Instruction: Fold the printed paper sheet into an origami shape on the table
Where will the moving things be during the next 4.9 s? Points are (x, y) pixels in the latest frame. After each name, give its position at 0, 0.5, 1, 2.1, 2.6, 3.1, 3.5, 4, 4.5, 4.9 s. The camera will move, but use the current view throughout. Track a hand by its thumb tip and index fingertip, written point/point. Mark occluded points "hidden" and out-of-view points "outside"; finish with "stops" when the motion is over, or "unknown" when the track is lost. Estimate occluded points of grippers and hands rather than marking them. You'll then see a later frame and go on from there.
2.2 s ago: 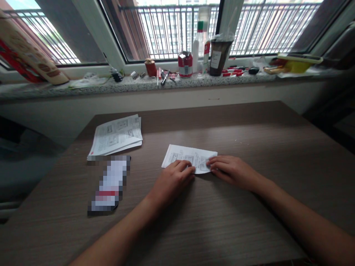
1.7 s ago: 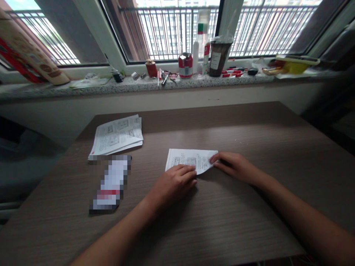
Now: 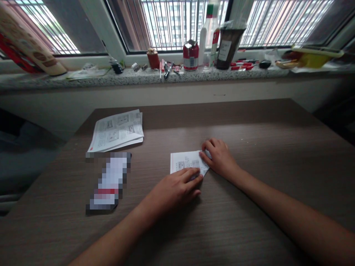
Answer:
left hand: (199, 192)/(204, 179) (196, 195)/(203, 181) (199, 194)/(205, 175) (200, 194)/(206, 175) (198, 197)/(205, 179) (198, 198)/(205, 180) (199, 198)/(205, 180) (206, 202)/(209, 179) stops
right hand: (201, 153)/(203, 150) (201, 153)/(203, 150) (201, 152)/(204, 150) (216, 189)/(204, 174) (216, 193)/(204, 176) (223, 174)/(212, 159) (226, 164)/(219, 149) (213, 170)/(214, 171) (208, 153)/(211, 155) (208, 138)/(209, 140)

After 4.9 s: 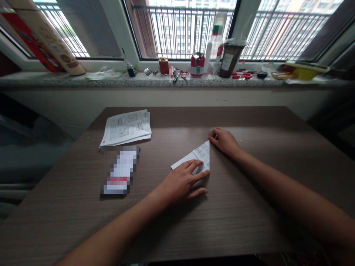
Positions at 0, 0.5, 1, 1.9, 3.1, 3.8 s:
right hand: (210, 137)/(211, 139) (211, 142)/(212, 144) (210, 161)/(213, 162) (208, 160)/(209, 160) (204, 166)/(196, 151) (209, 157)/(205, 141)

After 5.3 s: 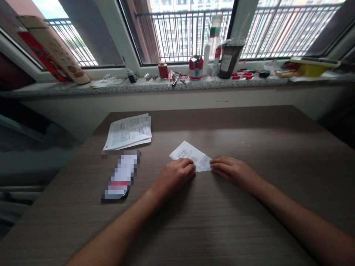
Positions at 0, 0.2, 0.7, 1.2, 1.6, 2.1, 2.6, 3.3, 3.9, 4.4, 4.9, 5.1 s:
folded printed paper sheet: (192, 157) (192, 157) (192, 156) (200, 156) (203, 152) (204, 162) (203, 163) (202, 161) (202, 161) (202, 162) stops
left hand: (193, 173)/(195, 170) (193, 172)/(195, 170) (193, 173)/(195, 170) (193, 170)/(196, 169) (189, 163)/(189, 161) (190, 167)/(190, 166) (193, 171)/(198, 167) (196, 175)/(200, 170) (199, 181)/(202, 176) (203, 190)/(205, 182) stops
right hand: (216, 171)/(210, 169) (216, 171)/(210, 168) (216, 170)/(210, 168) (218, 169)/(213, 155) (222, 161)/(219, 161) (217, 163)/(212, 157) (218, 168)/(213, 159) (221, 183)/(211, 171) (222, 172)/(217, 168) (215, 161)/(212, 157) (208, 158)/(208, 154) (208, 157)/(208, 154)

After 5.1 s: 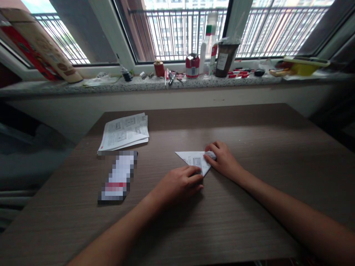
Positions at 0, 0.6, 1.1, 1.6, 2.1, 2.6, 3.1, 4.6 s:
left hand: (201, 187)/(203, 180) (200, 189)/(205, 178) (199, 190)/(205, 178) (199, 192)/(206, 179) (198, 194)/(207, 180) (200, 194)/(208, 179) (202, 194)/(208, 174) (202, 197)/(207, 178)
right hand: (206, 155)/(206, 152) (205, 155)/(206, 152) (204, 155)/(206, 152) (204, 155)/(206, 151) (204, 155)/(206, 151) (210, 156)/(209, 153) (208, 171)/(211, 172) (218, 144)/(219, 147)

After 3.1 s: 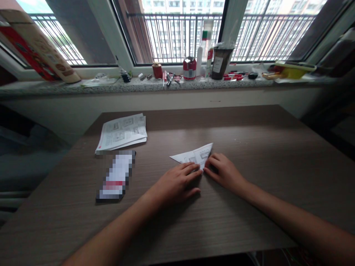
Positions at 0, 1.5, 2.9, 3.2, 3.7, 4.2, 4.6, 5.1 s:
folded printed paper sheet: (195, 157) (196, 157) (195, 156) (196, 156) (196, 157) (192, 155) (189, 151) (192, 155)
left hand: (198, 191)/(204, 172) (198, 194)/(204, 176) (198, 193)/(204, 176) (198, 194)/(203, 178) (197, 193)/(203, 177) (197, 185)/(201, 167) (193, 172)/(192, 158) (195, 179)/(194, 161)
right hand: (205, 169)/(207, 170) (214, 144)/(216, 146) (212, 149)/(214, 151) (214, 143)/(217, 145) (213, 151)/(210, 149) (209, 165)/(203, 157) (205, 177)/(197, 169) (209, 166)/(201, 160)

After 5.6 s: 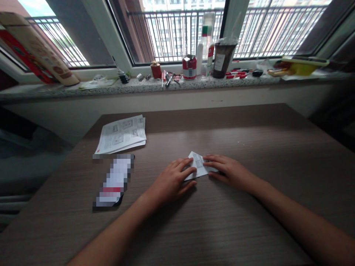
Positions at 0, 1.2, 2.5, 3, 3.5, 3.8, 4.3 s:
folded printed paper sheet: (197, 166) (198, 167) (200, 161) (201, 158) (196, 158) (194, 161) (192, 166)
left hand: (194, 183)/(197, 172) (194, 178)/(196, 171) (190, 168)/(192, 166) (192, 167)/(195, 157) (189, 168)/(195, 165) (185, 167)/(190, 163) (182, 171)/(191, 166)
right hand: (211, 174)/(202, 165) (211, 170)/(206, 169) (204, 178)/(197, 167) (204, 171)/(198, 166) stops

